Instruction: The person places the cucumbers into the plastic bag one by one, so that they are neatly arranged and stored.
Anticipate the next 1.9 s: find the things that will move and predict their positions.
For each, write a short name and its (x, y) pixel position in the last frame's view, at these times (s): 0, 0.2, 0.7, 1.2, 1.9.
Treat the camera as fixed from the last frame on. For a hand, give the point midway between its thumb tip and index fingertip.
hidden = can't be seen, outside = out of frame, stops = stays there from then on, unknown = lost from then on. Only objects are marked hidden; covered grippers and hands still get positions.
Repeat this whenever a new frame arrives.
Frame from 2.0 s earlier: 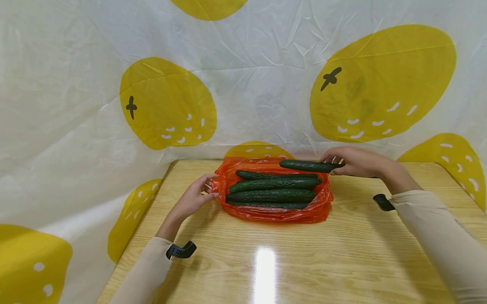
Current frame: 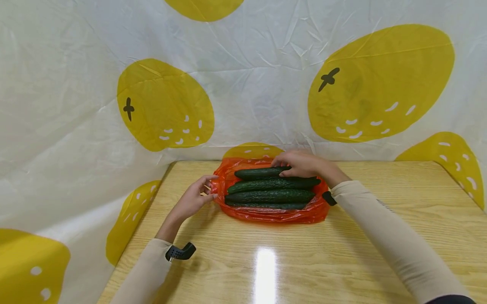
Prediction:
right hand: (280, 173) (276, 174) (273, 175) (278, 171) (301, 169)

